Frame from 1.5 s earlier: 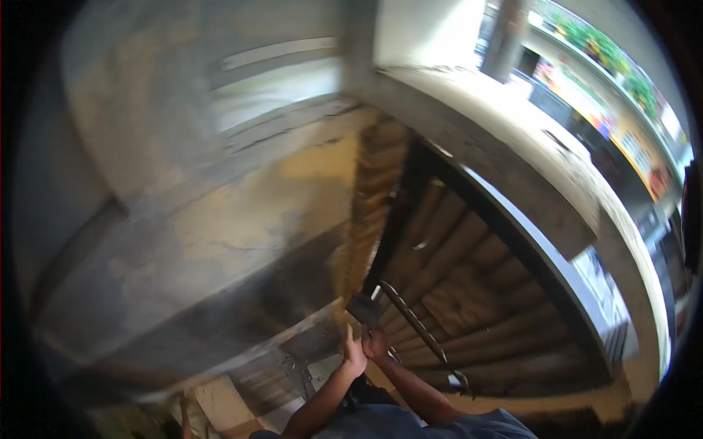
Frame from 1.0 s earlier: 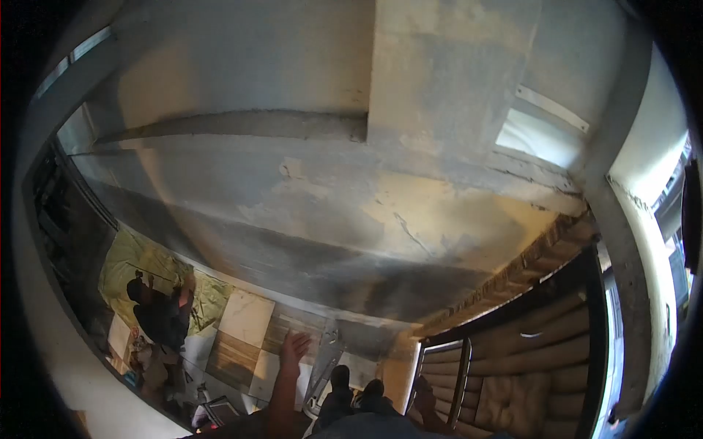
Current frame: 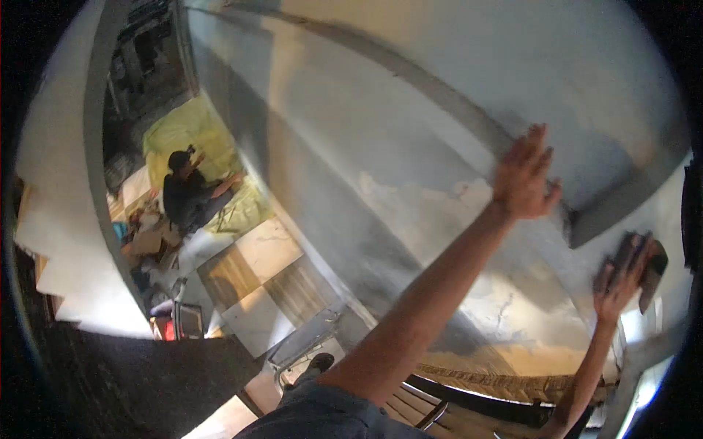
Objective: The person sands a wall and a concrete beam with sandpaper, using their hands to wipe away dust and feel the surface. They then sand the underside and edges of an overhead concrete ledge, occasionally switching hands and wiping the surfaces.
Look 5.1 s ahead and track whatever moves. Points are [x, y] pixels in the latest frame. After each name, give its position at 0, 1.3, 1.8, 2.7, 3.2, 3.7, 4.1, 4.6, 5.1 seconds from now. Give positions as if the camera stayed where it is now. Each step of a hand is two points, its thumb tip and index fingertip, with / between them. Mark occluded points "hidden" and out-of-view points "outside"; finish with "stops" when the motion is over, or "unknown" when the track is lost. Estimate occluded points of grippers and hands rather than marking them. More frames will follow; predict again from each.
folded sheet of sandpaper: [641, 266] [623, 259] [624, 260] [620, 260] [621, 260] [639, 259] [597, 284] [621, 275] hidden
left hand: [556, 179]/[549, 149] [544, 197]/[540, 170] [540, 198]/[537, 176] [544, 196]/[537, 177] [543, 196]/[536, 180] [545, 196]/[541, 179] stops
right hand: [614, 261]/[636, 234] [620, 250]/[630, 233] [621, 250]/[630, 235] [622, 257]/[625, 243] [622, 259]/[624, 246] [619, 249]/[635, 227] [567, 270]/[595, 255] [595, 247]/[631, 244] unknown

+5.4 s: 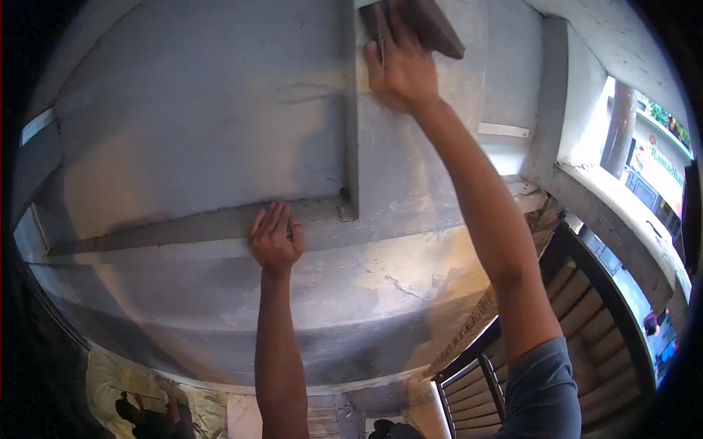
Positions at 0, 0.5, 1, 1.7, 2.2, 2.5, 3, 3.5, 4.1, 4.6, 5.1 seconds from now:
folded sheet of sandpaper: [417, 24] [415, 172] [464, 397] [480, 416] [432, 426] [416, 438] [270, 360] [208, 265] [153, 259] [216, 266] [218, 266]
left hand: [292, 220]/[284, 207] [289, 219]/[285, 207] [291, 218]/[286, 206] [374, 326]/[368, 320] [429, 435]/[418, 436] outside [285, 361]/[271, 351] [215, 226]/[189, 250] [143, 228]/[136, 246] [228, 236]/[193, 248] [239, 229]/[195, 245]
right hand: [367, 46]/[381, 8] [391, 199]/[391, 162] [446, 401]/[448, 387] [476, 418]/[475, 414] [438, 420]/[435, 419] [421, 432]/[419, 431] [432, 301]/[431, 302] [417, 237]/[435, 244] [412, 235]/[434, 241] stops

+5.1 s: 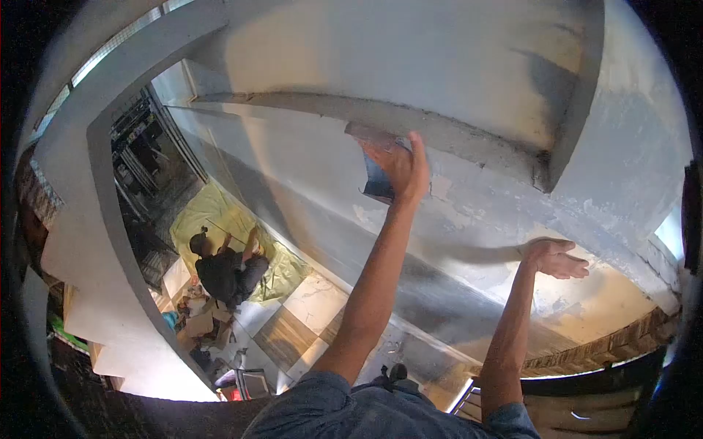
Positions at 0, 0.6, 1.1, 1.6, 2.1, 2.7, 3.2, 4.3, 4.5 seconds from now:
folded sheet of sandpaper: [379, 160] [376, 158] [374, 159] [377, 160] [376, 158] [375, 158] [377, 160] [277, 124] [305, 133]
left hand: [421, 134]/[364, 130] [429, 137]/[366, 135] [428, 137]/[370, 131] [427, 137]/[374, 132] [424, 136]/[367, 134] [421, 136]/[373, 135] [422, 132]/[370, 136] [269, 102]/[272, 110] [303, 110]/[301, 111]

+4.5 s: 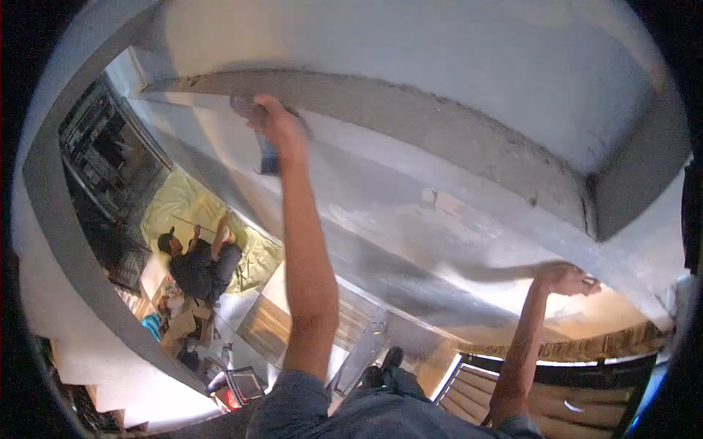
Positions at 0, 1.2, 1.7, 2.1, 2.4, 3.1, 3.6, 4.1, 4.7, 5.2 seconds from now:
folded sheet of sandpaper: [261, 126] [346, 155] [278, 129] [410, 201] [431, 210] [453, 346] [439, 408] [465, 426] [456, 425] [464, 433]
left hand: [256, 95]/[255, 93] [357, 102]/[316, 110] [271, 84]/[253, 105] [453, 179]/[390, 155] [478, 197]/[429, 165] [448, 358]/[450, 333] [440, 398]/[447, 389] outside/[474, 427] [445, 435]/[465, 413] outside/[459, 426]
right hand: [589, 264]/[599, 277] [589, 266]/[601, 279] [585, 264]/[600, 274] [583, 264]/[599, 273] [582, 264]/[599, 275] [581, 270]/[604, 284] [454, 402]/[433, 387] [455, 414]/[451, 410] [462, 424]/[465, 418] [469, 431]/[471, 418]

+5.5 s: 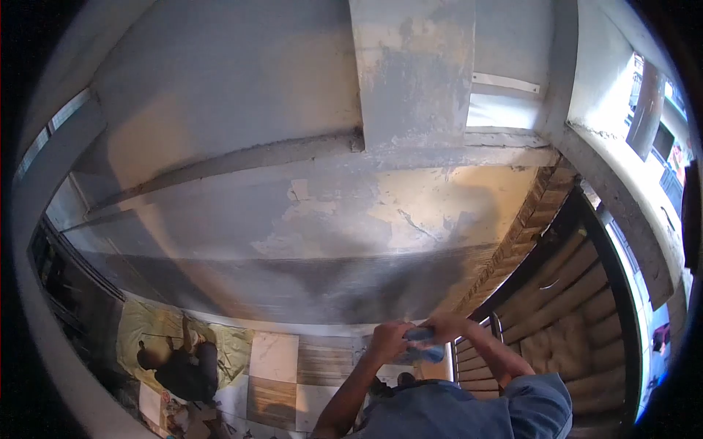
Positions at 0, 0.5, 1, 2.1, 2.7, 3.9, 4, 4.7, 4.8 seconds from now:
folded sheet of sandpaper: [421, 342] [455, 172] [439, 67] [435, 101] [422, 17] outside [404, 8] [399, 136] [393, 87]
left hand: [416, 345]/[412, 327] [379, 243]/[365, 219] [281, 145]/[276, 140] [277, 142]/[265, 131] [284, 133]/[273, 127] stops
right hand: [422, 350]/[412, 334] [444, 184]/[465, 144] [403, 77]/[432, 45] [403, 161]/[427, 88] [407, 45]/[409, 22] outside [385, 46]/[388, 18] [378, 154]/[376, 132] [371, 105]/[373, 86]

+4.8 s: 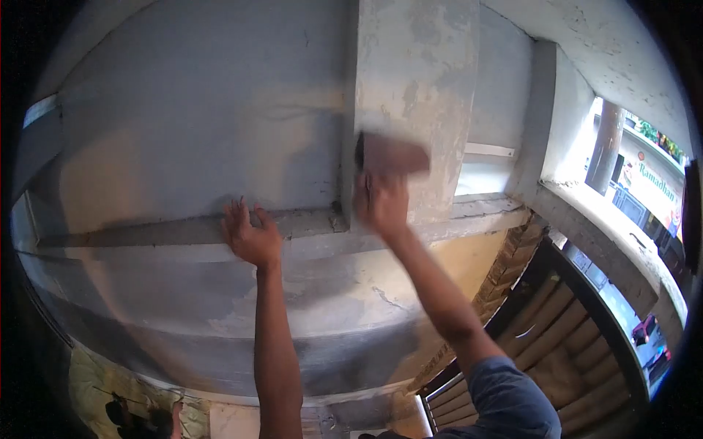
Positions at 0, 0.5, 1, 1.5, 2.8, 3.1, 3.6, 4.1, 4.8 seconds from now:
folded sheet of sandpaper: [390, 159] [421, 199] [438, 200] [453, 195] [460, 75] [438, 125] outside outside [458, 4]
left hand: [256, 206]/[243, 196] [250, 208]/[239, 198] [257, 204]/[244, 193] [374, 169]/[333, 146] [384, 184]/[340, 152] [377, 192]/[335, 153] [376, 199]/[338, 164] [394, 197]/[355, 165] [404, 200]/[356, 166]
right hand: [363, 179]/[368, 156] [396, 217]/[405, 195] [411, 221]/[418, 198] [431, 205]/[440, 175] [434, 98]/[441, 78] [413, 162]/[419, 129] [366, 35]/[372, 7] outside [445, 24]/[441, 8]

